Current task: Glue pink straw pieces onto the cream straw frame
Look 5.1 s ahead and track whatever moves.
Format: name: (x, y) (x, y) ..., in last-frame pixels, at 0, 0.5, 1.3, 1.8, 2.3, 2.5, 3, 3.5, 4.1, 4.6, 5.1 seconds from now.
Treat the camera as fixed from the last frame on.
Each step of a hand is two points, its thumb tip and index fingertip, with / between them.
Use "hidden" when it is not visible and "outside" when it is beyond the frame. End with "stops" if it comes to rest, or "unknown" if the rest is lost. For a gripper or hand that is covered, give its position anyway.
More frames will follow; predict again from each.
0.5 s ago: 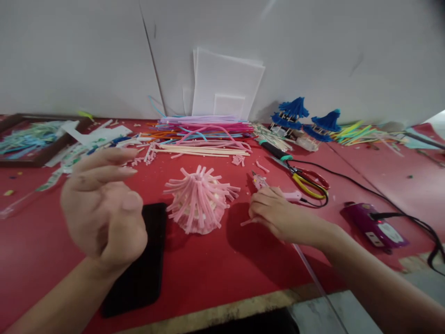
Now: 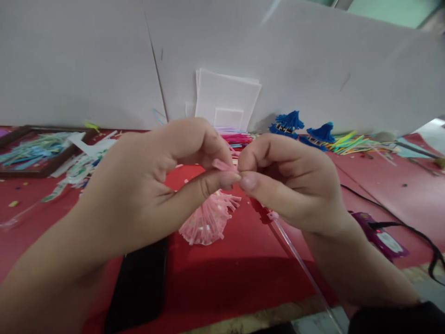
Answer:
short pink straw piece: hidden (255, 164) (219, 199) (226, 217) (221, 216) (222, 218) (221, 219) (219, 221) (216, 219) hidden hidden
left hand: (234, 171)/(227, 165) (221, 169)/(223, 182) (208, 180)/(199, 186) (191, 172)/(196, 154) (209, 197)/(197, 165) (212, 199)/(206, 173) (213, 199)/(213, 181) (217, 199)/(218, 182) (214, 198)/(214, 181) (211, 206)/(212, 184) unknown
right hand: (232, 181)/(249, 190) (228, 174)/(238, 174) (238, 210)/(237, 215) (239, 215)/(248, 232) (232, 225)/(232, 232) (232, 224)/(229, 231) (229, 221)/(226, 227) (227, 222)/(226, 224) (226, 224)/(224, 227) (227, 228)/(228, 217) (236, 223)/(234, 216)

